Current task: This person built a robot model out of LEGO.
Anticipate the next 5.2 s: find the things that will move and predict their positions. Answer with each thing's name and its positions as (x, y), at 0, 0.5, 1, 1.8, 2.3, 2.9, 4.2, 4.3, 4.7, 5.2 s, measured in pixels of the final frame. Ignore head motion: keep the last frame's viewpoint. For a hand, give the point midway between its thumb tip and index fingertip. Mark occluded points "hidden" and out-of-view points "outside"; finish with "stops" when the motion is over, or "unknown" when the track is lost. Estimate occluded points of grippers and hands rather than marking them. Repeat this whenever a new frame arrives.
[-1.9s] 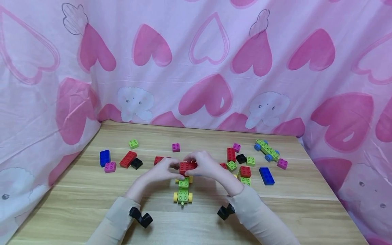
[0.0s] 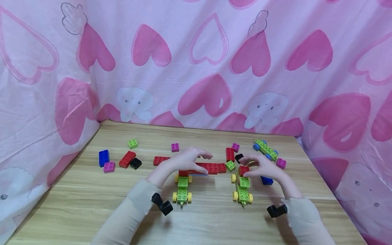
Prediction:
green wheeled base with yellow wheels and red top brick: (243, 186) (244, 187) (244, 187) (226, 188) (216, 188) (211, 188) stops
right hand: (243, 169) (244, 173) (244, 173) (226, 173) (216, 173) (210, 172) stops

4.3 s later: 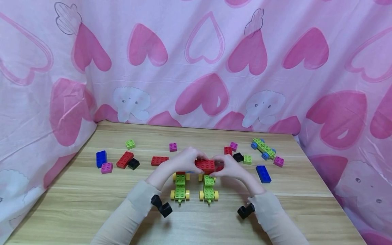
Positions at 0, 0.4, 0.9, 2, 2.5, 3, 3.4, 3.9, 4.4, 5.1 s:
left hand: (207, 168) (212, 167) (213, 167) (213, 167) (213, 168) (205, 160) (182, 149) (150, 145) (138, 152) (136, 165)
right hand: (208, 171) (210, 172) (210, 172) (210, 172) (210, 172) (209, 170) (202, 161) (190, 164) (188, 167) (188, 167)

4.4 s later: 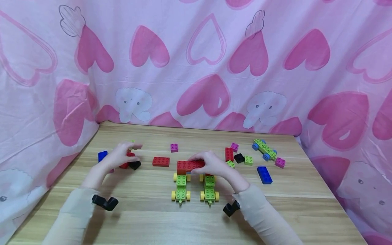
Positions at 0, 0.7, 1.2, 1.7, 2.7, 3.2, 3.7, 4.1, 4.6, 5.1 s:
black square brick: (135, 165) (135, 165) (135, 163) (137, 163) (158, 149) (171, 151) (176, 160) stops
left hand: (140, 153) (138, 165) (137, 166) (139, 165) (160, 150) (174, 152) (180, 161) stops

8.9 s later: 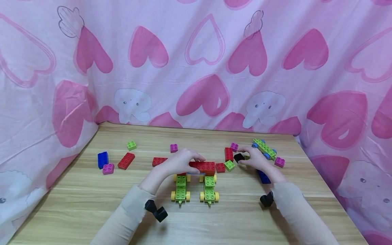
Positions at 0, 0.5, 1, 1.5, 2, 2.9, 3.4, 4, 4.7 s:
black square brick: (239, 158) (239, 157) (239, 157) (238, 152) (227, 154) (217, 162) stops
right hand: (239, 157) (238, 159) (238, 158) (237, 153) (225, 154) (215, 164) stops

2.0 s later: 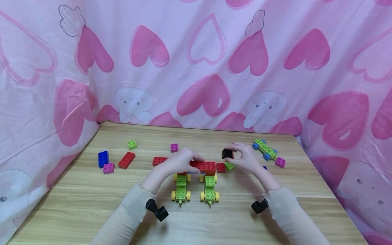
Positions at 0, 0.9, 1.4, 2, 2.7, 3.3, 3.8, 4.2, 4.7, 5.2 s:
black square brick: (228, 154) (218, 162) stops
left hand: (203, 169) (203, 169) (203, 169) (203, 169) (203, 169) (203, 169) (194, 155) (168, 136) (143, 131) (134, 138)
right hand: (226, 154) (215, 164) (215, 164) (213, 165) (213, 165) (213, 165) (207, 166) stops

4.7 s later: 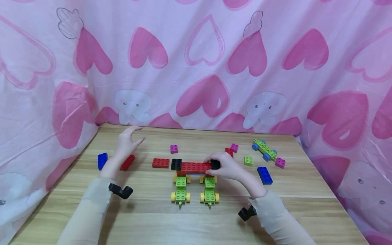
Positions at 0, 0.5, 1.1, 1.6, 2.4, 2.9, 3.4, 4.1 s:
lime green square brick: (131, 146) (131, 146) (132, 145) (135, 142) (169, 137) (186, 154) (190, 163) (192, 164)
left hand: (143, 132) (134, 140) (133, 144) (136, 141) (172, 138) (190, 155) (194, 164) (195, 165)

